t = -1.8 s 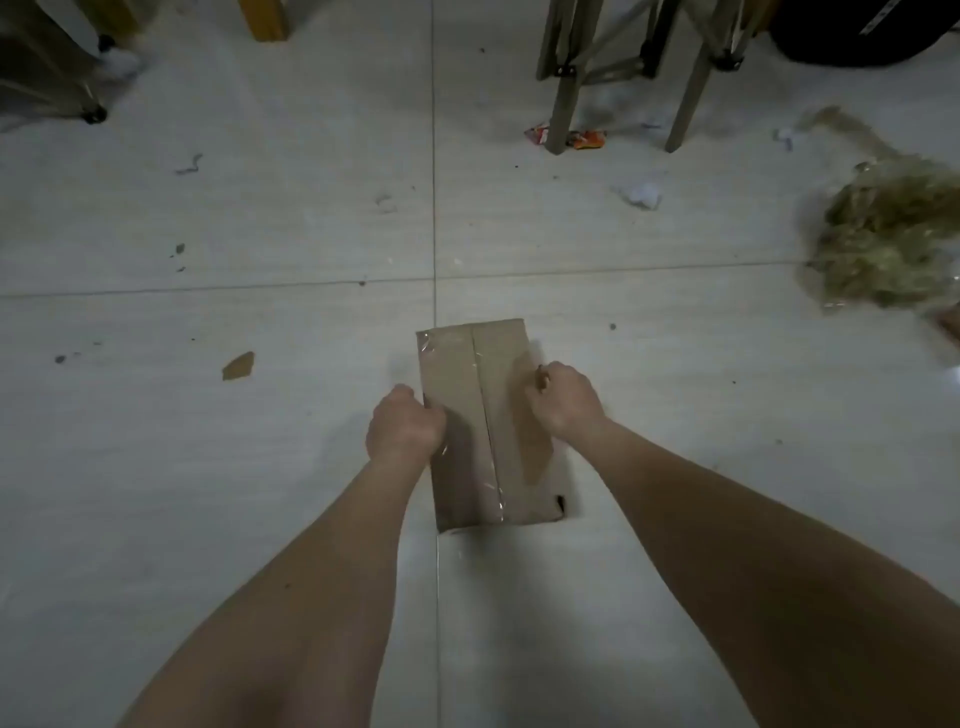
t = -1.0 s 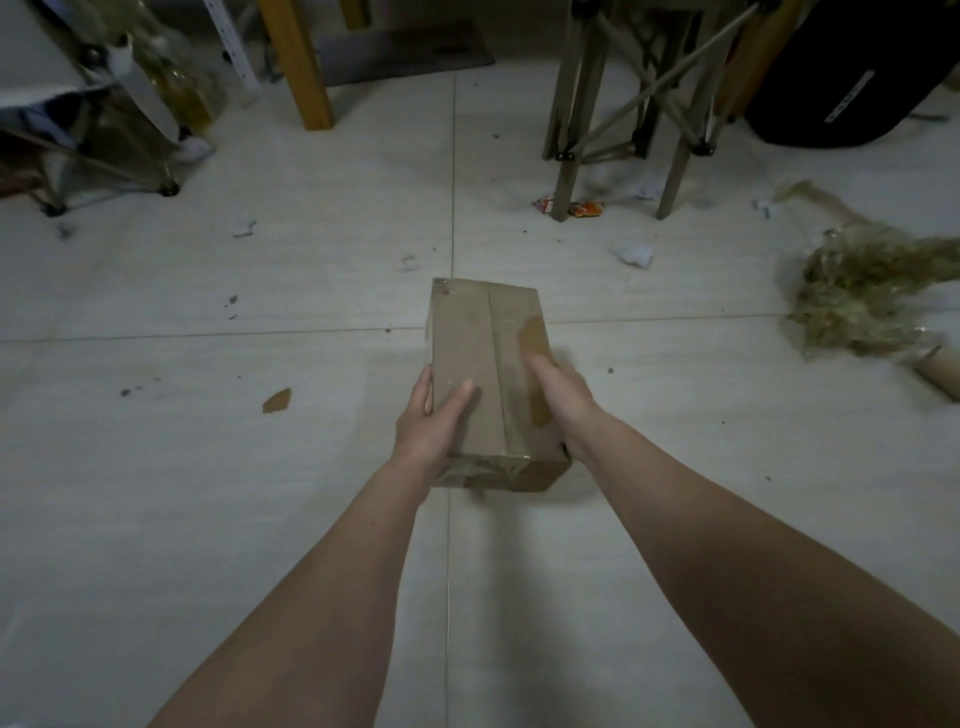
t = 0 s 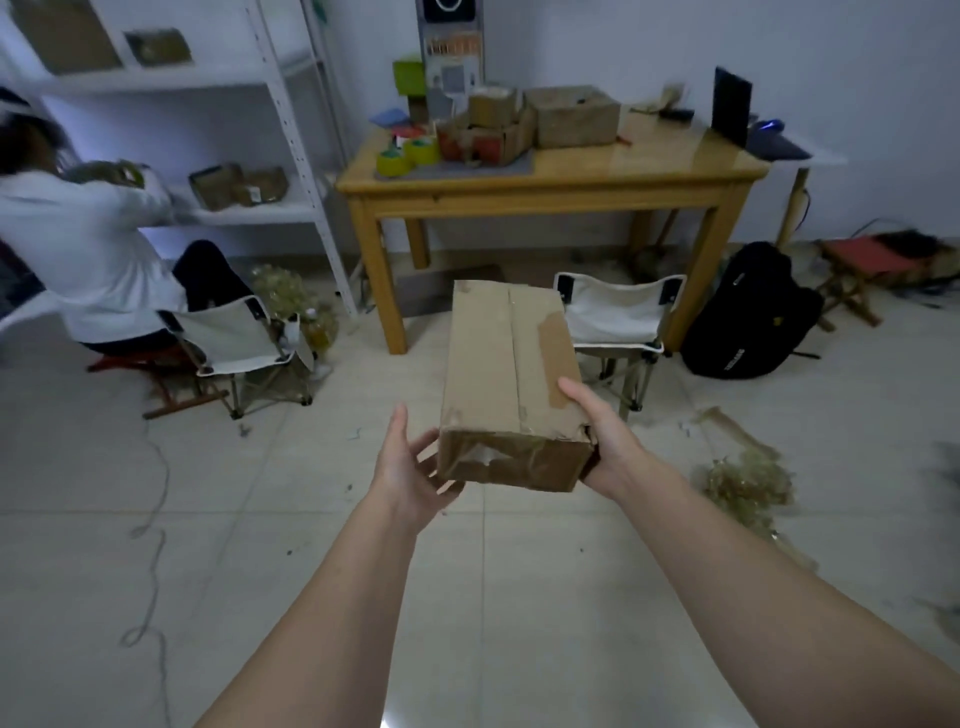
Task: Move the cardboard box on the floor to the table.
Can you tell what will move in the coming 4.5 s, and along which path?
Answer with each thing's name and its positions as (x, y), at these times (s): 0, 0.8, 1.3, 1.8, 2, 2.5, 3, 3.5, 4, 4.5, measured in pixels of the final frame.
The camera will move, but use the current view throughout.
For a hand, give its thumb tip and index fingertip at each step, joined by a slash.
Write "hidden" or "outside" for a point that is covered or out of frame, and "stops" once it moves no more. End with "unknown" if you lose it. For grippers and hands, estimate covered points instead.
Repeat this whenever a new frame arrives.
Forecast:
long cardboard box with side label: (513, 384) (357, 223) (407, 159) (483, 94) (499, 90) (485, 40) (489, 47) (518, 43) (523, 27) (533, 26)
left hand: (405, 403)/(450, 429) (238, 268)/(267, 301) (314, 174)/(330, 196) (408, 112)/(422, 135) (434, 109)/(445, 133) (428, 52)/(434, 65) (444, 64)/(448, 72) (474, 60)/(478, 67) (487, 27)/(492, 40) (499, 30)/(503, 39)
right hand: (550, 387)/(537, 398) (400, 204)/(404, 243) (441, 141)/(438, 177) (512, 77)/(507, 104) (526, 76)/(519, 99) (503, 28)/(504, 53) (502, 33)/(505, 62) (534, 32)/(531, 47) (538, 18)/(535, 31) (547, 17)/(545, 34)

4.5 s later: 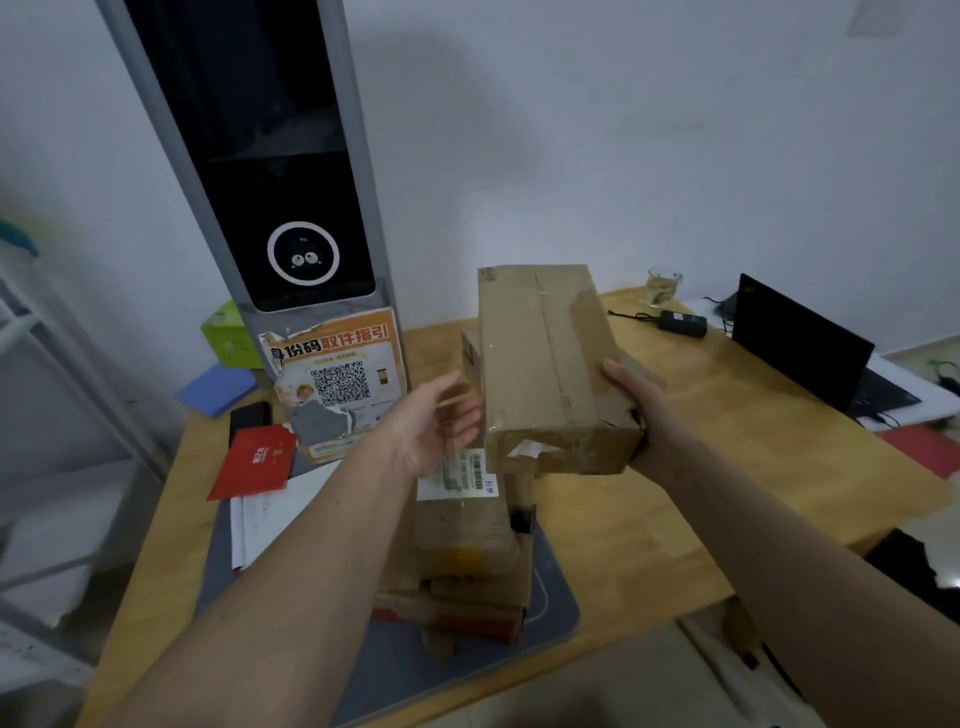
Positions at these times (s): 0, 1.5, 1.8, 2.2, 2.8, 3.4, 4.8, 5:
long cardboard box with side label: (552, 369) (566, 347) (588, 326) (607, 324) (641, 386) (651, 398) (641, 459) (651, 475)
left hand: (464, 378)/(476, 391) (537, 320)/(532, 345) (569, 305)/(561, 320) (591, 311)/(573, 314) (586, 396)/(592, 391) (679, 414)/(602, 385) (619, 438)/(623, 445) (629, 450)/(621, 457)
right hand: (598, 367)/(577, 375) (613, 328)/(584, 346) (628, 321)/(599, 340) (643, 332)/(621, 341) (679, 416)/(675, 354) (673, 418)/(676, 366) (710, 403)/(670, 395) (721, 412)/(677, 405)

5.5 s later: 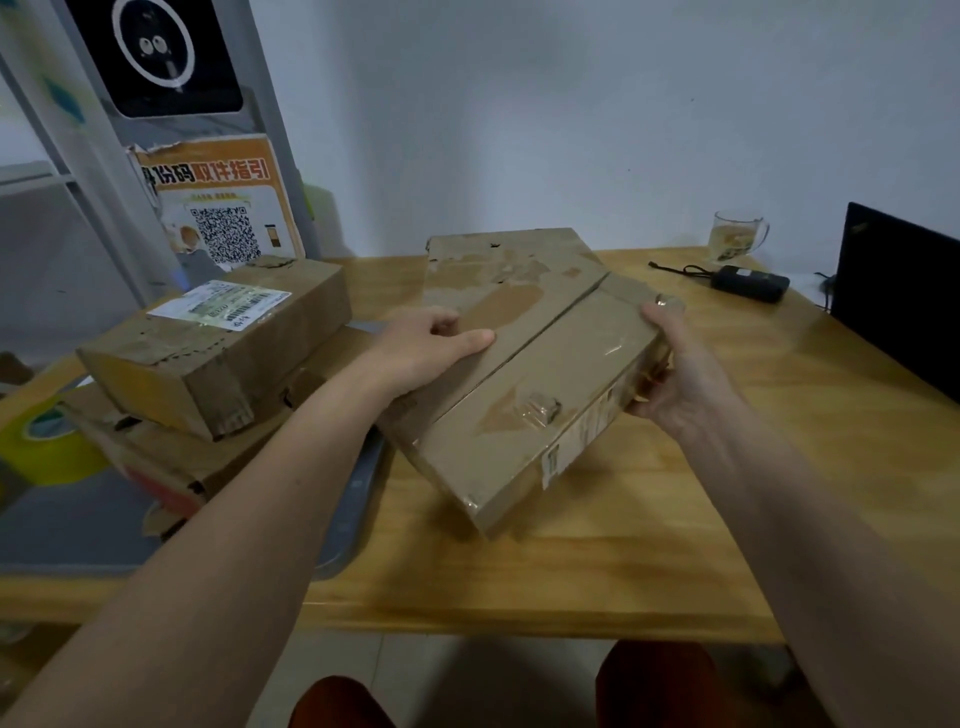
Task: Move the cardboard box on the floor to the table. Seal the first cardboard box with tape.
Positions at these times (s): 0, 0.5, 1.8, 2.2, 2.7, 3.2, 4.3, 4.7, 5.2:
long cardboard box with side label: (525, 387) (557, 416) (552, 395) stops
yellow tape roll: (54, 438) (54, 438) (54, 438) (54, 438) (54, 438) (54, 438) (54, 438) (54, 438) outside
cardboard box with red side: (195, 450) (195, 450) (195, 450) (195, 450) (195, 450) (195, 450) (246, 436) (266, 384) (281, 380)
small cardboard box with yellow patch: (218, 339) (218, 339) (218, 339) (218, 339) (218, 339) (218, 339) (256, 327) (305, 293) (302, 295)
left hand: (493, 326)/(466, 318) (579, 459)/(543, 374) (529, 375)/(521, 391) (542, 409)/(533, 392) (583, 425)/(578, 371) (577, 426)/(585, 371) (138, 388)/(112, 404) (169, 407)/(169, 401) outside
right hand: (628, 313)/(642, 329) (652, 366)/(658, 392) (649, 386)/(684, 375) (652, 384)/(683, 369) (669, 381)/(667, 385) (648, 373)/(664, 368) (240, 389)/(312, 335) (276, 368)/(293, 311) (95, 501)/(88, 469)

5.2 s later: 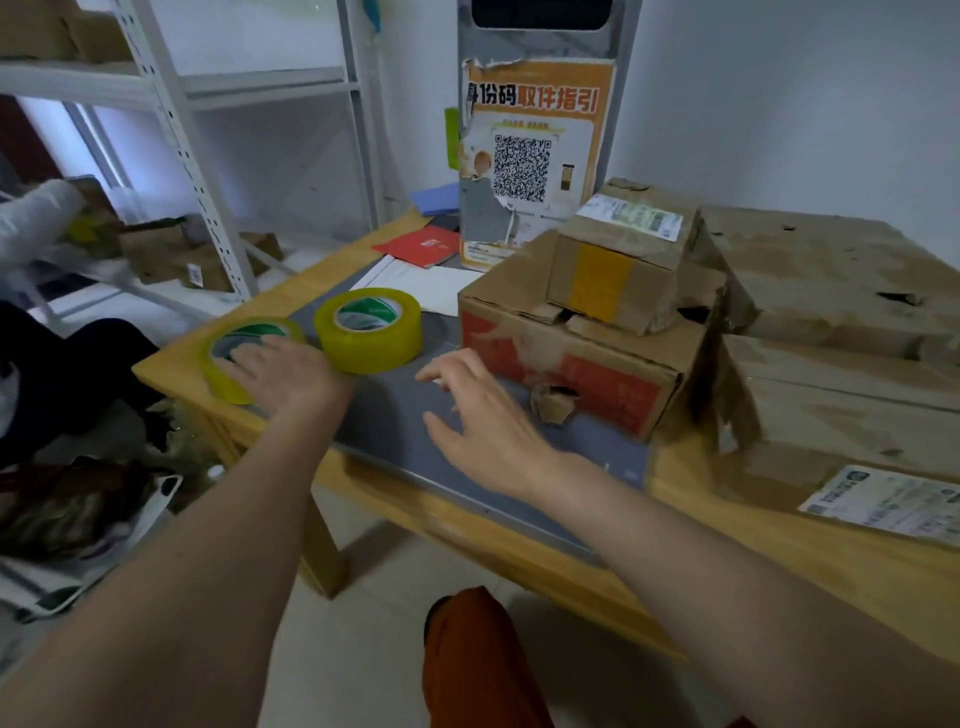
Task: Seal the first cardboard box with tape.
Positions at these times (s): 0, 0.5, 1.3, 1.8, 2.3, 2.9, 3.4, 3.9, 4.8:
yellow tape roll: (252, 357) (415, 328) outside outside outside outside outside outside outside
left hand: (306, 355)/(250, 333) (456, 349)/(436, 349) (840, 311)/(848, 359) outside/(951, 361) outside (883, 410)/(893, 409) (868, 348)/(917, 354) (879, 321)/outside (824, 374)/(868, 361)
right hand: (423, 412)/(418, 378) (469, 373)/(483, 349) (894, 328)/(840, 317) (951, 378)/outside outside (912, 429)/(928, 387) outside outside (957, 323)/outside

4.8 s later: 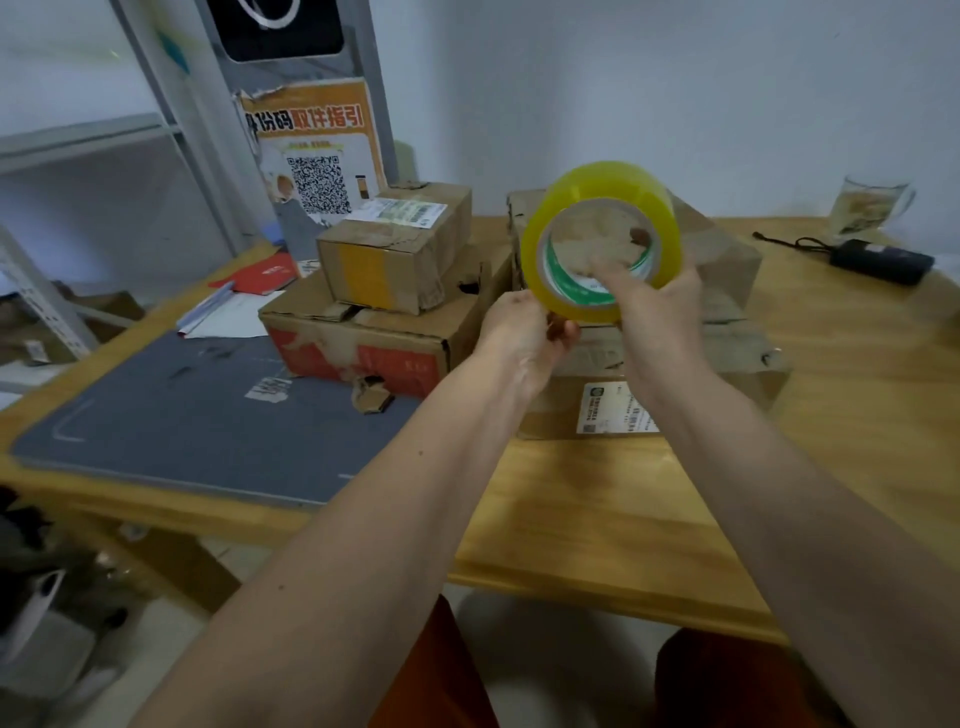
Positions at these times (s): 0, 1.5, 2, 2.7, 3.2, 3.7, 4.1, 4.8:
yellow tape roll: (600, 243) (720, 288) (734, 294) (729, 304) (728, 304) (718, 305) (753, 302) (781, 293)
left hand: (548, 314)/(561, 296) (534, 313)/(530, 325) (564, 326)/(563, 331) (569, 341)/(500, 305) (628, 386)/(577, 325) (656, 418)/(613, 329) (637, 415)/(596, 325) (691, 424)/(650, 322)
right hand: (590, 252)/(624, 232) (738, 280)/(761, 284) (771, 283)/(775, 274) (767, 293)/(770, 286) (756, 296)/(769, 288) (741, 298)/(747, 298) (780, 286)/(786, 278) (817, 284)/(803, 282)

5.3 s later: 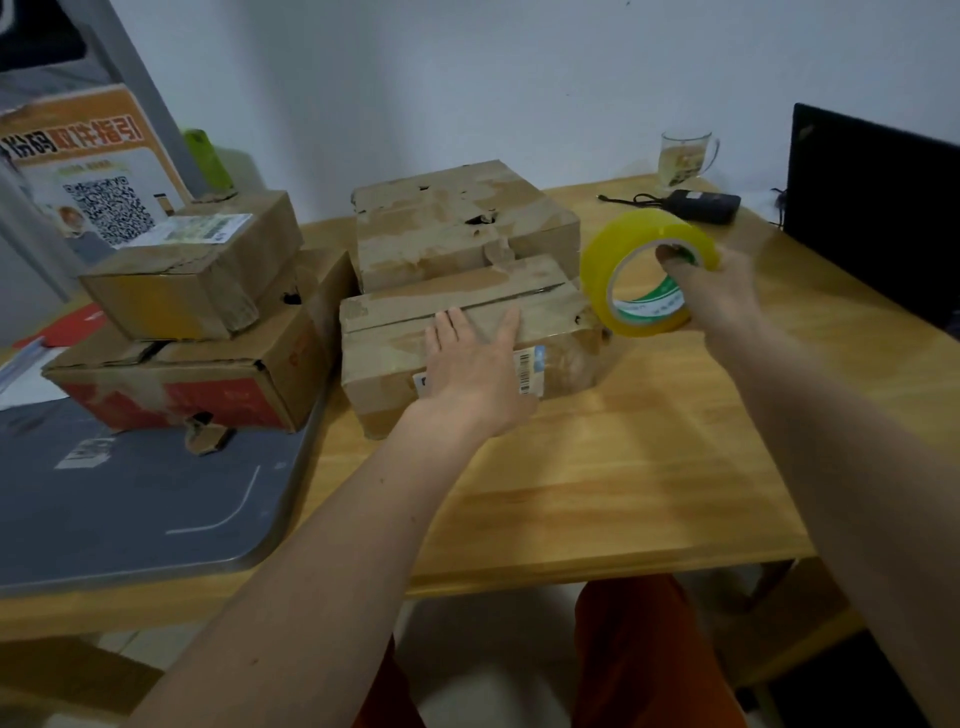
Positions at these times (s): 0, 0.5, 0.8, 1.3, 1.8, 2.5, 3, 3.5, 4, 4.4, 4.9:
long cardboard box with side label: (470, 342) (466, 344) (468, 343) (467, 344) (469, 345) (470, 336) (445, 346) (447, 349) (463, 315) (487, 273) (440, 284)
yellow tape roll: (650, 272) (652, 272) (653, 266) (653, 292) (649, 300) (647, 311) (632, 295) (633, 304) (659, 235) (513, 41) (562, 68)
left hand: (534, 392)/(507, 300) (613, 331)/(551, 262) (604, 317)/(553, 265) (598, 320)/(565, 263) (601, 359)/(583, 279) (554, 348)/(490, 283) (531, 364)/(472, 288) (441, 318)/(388, 307) (425, 296)/(383, 297) (540, 210)/(443, 75) (448, 232)/(370, 130)
right hand: (655, 245)/(656, 251) (658, 249)/(656, 253) (660, 238)/(664, 243) (658, 276)/(656, 280) (651, 288)/(656, 286) (630, 333)/(638, 331) (603, 310)/(583, 322) (594, 323)/(575, 335) (610, 267)/(593, 280) (546, 79)/(561, 135) (572, 58)/(576, 65)

